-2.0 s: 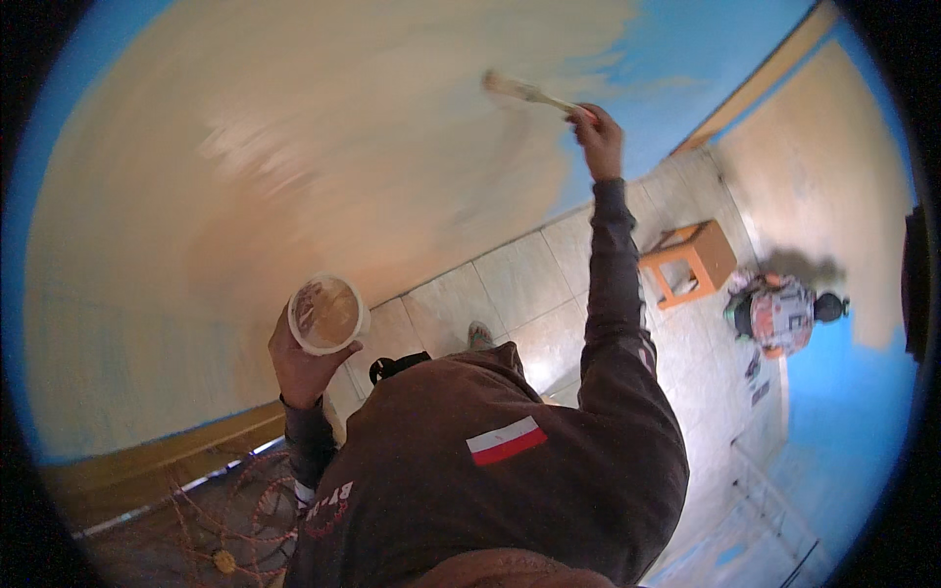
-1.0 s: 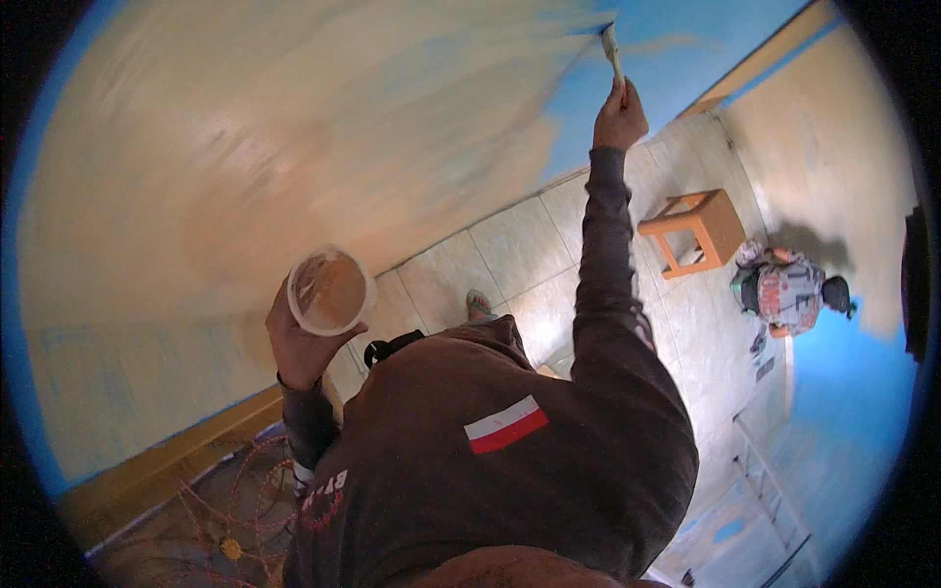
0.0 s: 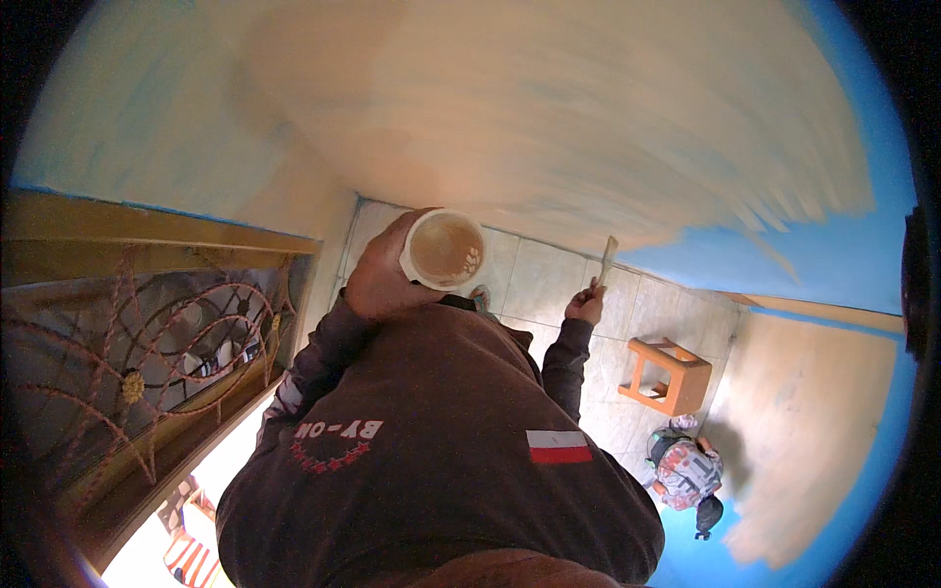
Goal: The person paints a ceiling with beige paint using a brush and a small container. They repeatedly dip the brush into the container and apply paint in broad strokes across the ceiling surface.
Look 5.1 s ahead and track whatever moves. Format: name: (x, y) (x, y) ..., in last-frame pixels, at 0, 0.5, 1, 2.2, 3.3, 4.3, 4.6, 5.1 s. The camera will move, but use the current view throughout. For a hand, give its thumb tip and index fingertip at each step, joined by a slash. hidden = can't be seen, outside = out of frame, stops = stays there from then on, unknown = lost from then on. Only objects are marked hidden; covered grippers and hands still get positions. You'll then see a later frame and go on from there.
small clear plastic paint cup: (444, 250) (390, 265) (390, 273) (603, 330) (712, 294) (630, 297) (612, 302) (601, 293)
paintbrush with orange-tipped handle: (606, 265) (543, 259) (527, 289) (629, 350) (683, 312) (627, 265) (610, 268) (622, 249)
left hand: (452, 287)/(440, 213) (395, 299)/(386, 228) (391, 308)/(391, 236) (596, 358)/(607, 307) (708, 317)/(713, 275) (640, 316)/(618, 287) (623, 318)/(601, 290) (611, 307)/(589, 281)
right hand: (608, 284)/(597, 275) (541, 278)/(531, 273) (525, 310)/(518, 306) (625, 359)/(620, 355) (681, 327)/(677, 323) (636, 278)/(628, 280) (619, 282)/(612, 283) (635, 265)/(627, 264)

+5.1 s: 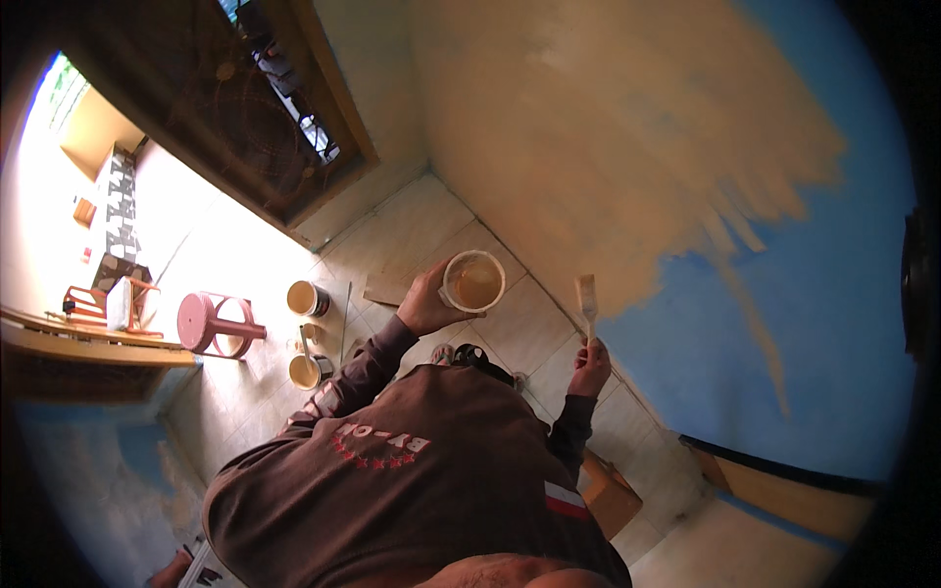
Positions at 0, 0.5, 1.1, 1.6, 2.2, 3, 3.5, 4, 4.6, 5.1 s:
small clear plastic paint cup: (473, 282) (472, 270) (468, 264) (464, 257) (460, 255) (454, 259) (445, 260) (435, 266) (425, 258) (423, 261)
paintbrush with orange-tipped handle: (590, 310) (811, 208) (881, 278) (834, 165) (843, 130) (832, 170) (820, 203) (852, 300) (734, 135) (863, 293)
left hand: (480, 312)/(465, 256) (481, 307)/(468, 246) (478, 302)/(468, 240) (472, 297)/(466, 234) (469, 298)/(465, 231) (461, 296)/(455, 239) (453, 300)/(447, 240) (445, 303)/(436, 244) (434, 297)/(427, 238) (430, 299)/(423, 240)
right hand: (598, 340)/(591, 337) (813, 243)/(815, 243) (874, 303)/(878, 307) (841, 200)/(849, 202) (850, 157)/(858, 162) (842, 209)/(847, 214) (829, 247)/(834, 248) (840, 326)/(841, 328) (722, 169)/(737, 162) (842, 319)/(854, 315)

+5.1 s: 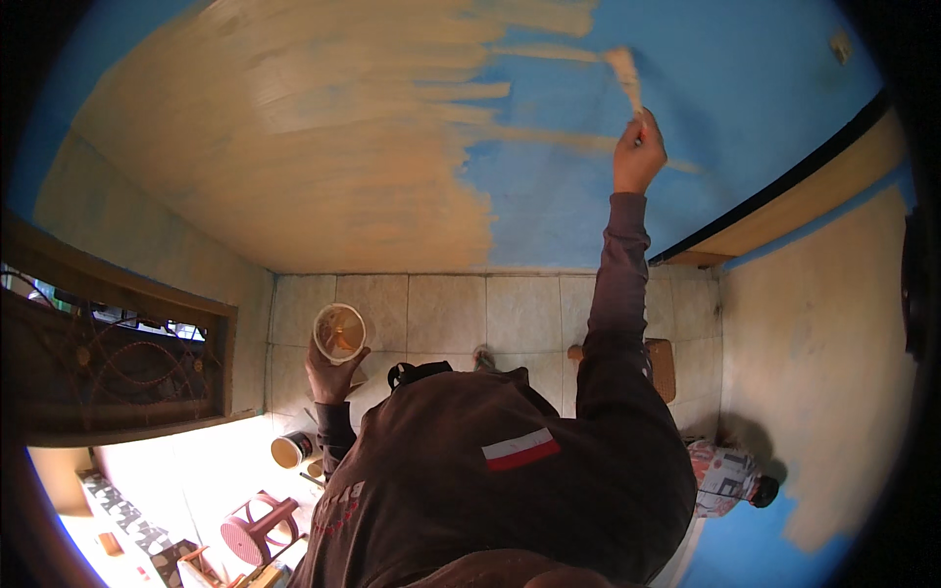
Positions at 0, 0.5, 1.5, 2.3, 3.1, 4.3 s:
paintbrush with orange-tipped handle: (632, 88) (470, 88) (458, 130) (497, 138) (537, 122) (508, 98)
right hand: (631, 116)/(638, 106) (487, 117)/(491, 101) (472, 157)/(475, 136) (508, 167)/(510, 150) (536, 153)/(541, 137) (534, 124)/(531, 111)

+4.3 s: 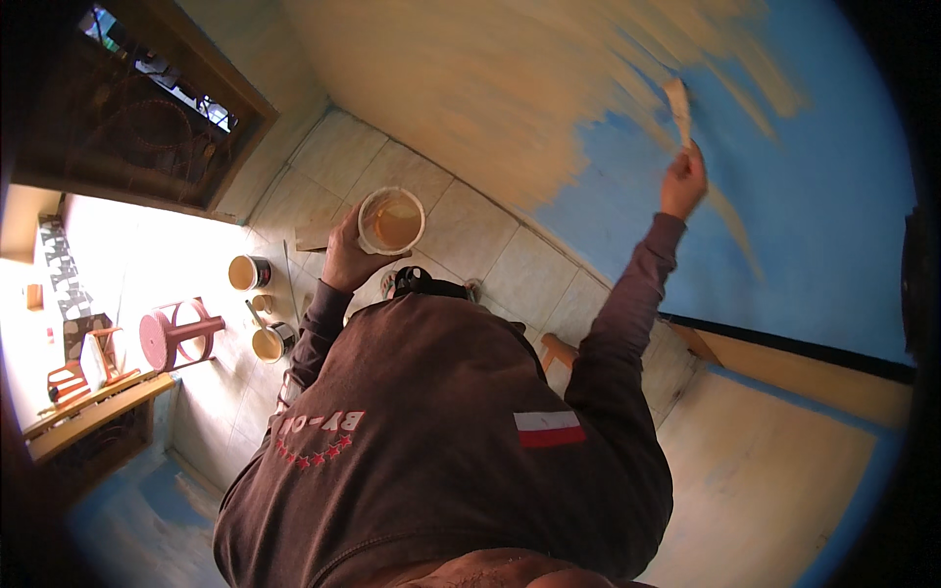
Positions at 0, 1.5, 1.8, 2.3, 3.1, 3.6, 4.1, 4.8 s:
small clear plastic paint cup: (391, 220) (370, 237) (366, 240) (376, 239) (403, 232) (412, 222) (399, 202) (380, 239)
paintbrush with orange-tipped handle: (682, 118) (547, 302) (569, 289) (547, 309) (549, 304) (564, 318) (584, 294) (536, 306)
left hand: (406, 254)/(381, 197) (386, 259)/(357, 218) (383, 263)/(355, 224) (390, 264)/(367, 221) (414, 260)/(394, 208) (425, 253)/(399, 198) (419, 232)/(385, 182) (395, 263)/(372, 221)
right hand: (687, 156)/(692, 144) (539, 315)/(540, 321) (571, 297)/(569, 303) (541, 322)/(541, 324) (546, 315)/(544, 318) (557, 328)/(561, 330) (584, 305)/(584, 309) (537, 314)/(538, 317)

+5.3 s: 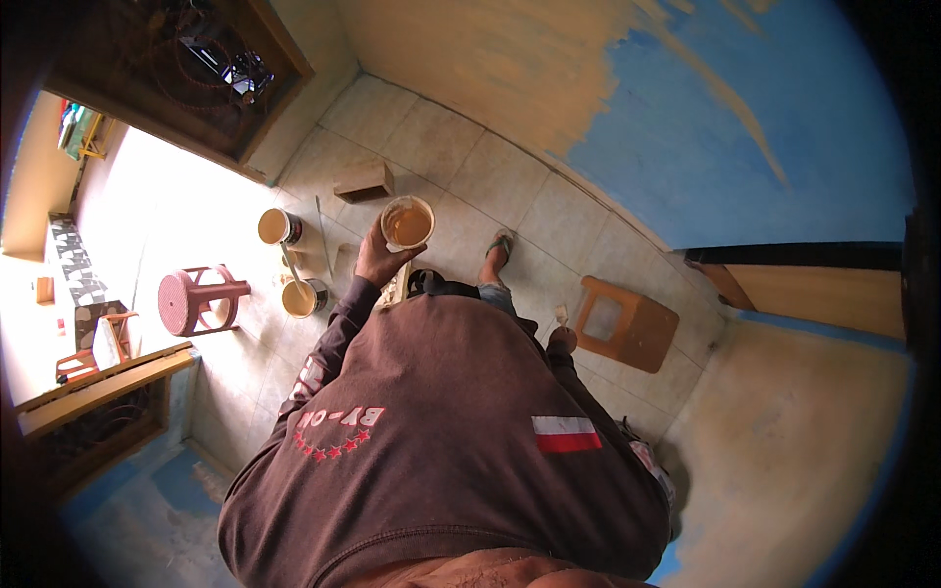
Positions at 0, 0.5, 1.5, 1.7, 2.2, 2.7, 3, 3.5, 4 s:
small clear plastic paint cup: (407, 223) (408, 217) (408, 210) (408, 208) (409, 206) (408, 203) stops
paintbrush with orange-tipped handle: (562, 318) (557, 289) (552, 283) (554, 283) (545, 280) (540, 270) stops
left hand: (424, 245)/(398, 207) (426, 240)/(399, 203) (425, 231)/(399, 196) (425, 231)/(399, 196) (425, 227)/(402, 193) (425, 224)/(401, 190) stops
right hand: (561, 323)/(559, 330) (557, 298)/(558, 301) (554, 293)/(554, 297) (554, 292)/(555, 296) (546, 289)/(546, 293) (543, 280)/(543, 284) stops

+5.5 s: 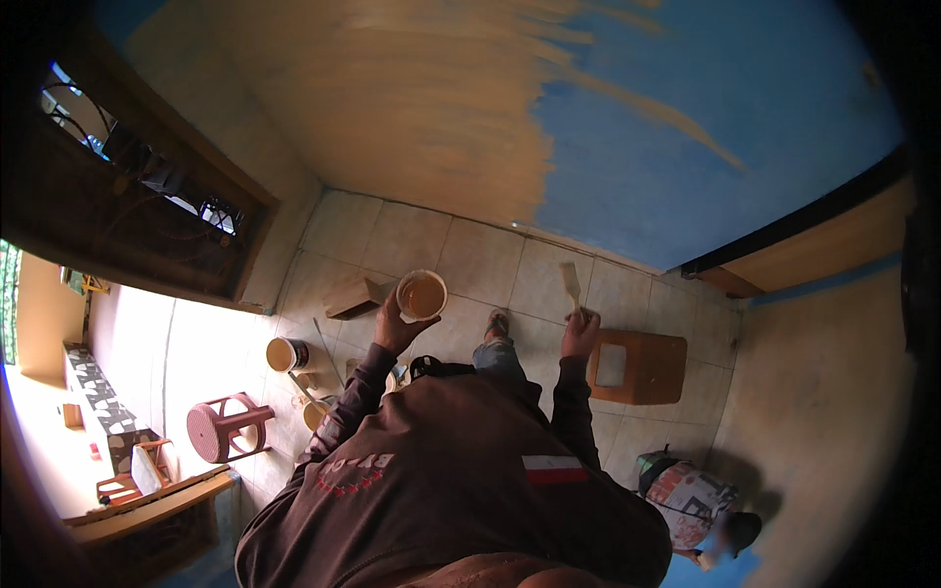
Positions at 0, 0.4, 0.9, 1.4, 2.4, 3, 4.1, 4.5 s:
small clear plastic paint cup: (421, 295) (446, 285) (531, 318) (534, 331) (567, 337) (676, 305) (730, 267) (749, 262)
paintbrush with orange-tipped handle: (573, 291) (537, 296) (574, 322) (578, 371) (636, 392) (832, 342) hidden hidden
left hand: (436, 319)/(410, 281) (462, 319)/(437, 260) (537, 358)/(537, 276) (532, 371)/(541, 298) (562, 387)/(575, 299) (698, 363)/(693, 236) (723, 330)/(733, 202) (745, 352)/(732, 183)
right hand: (577, 311)/(576, 309) (586, 301)/(579, 290) (575, 328)/(578, 318) (598, 380)/(599, 368) (669, 412)/(667, 396) (841, 404)/(833, 376) unknown

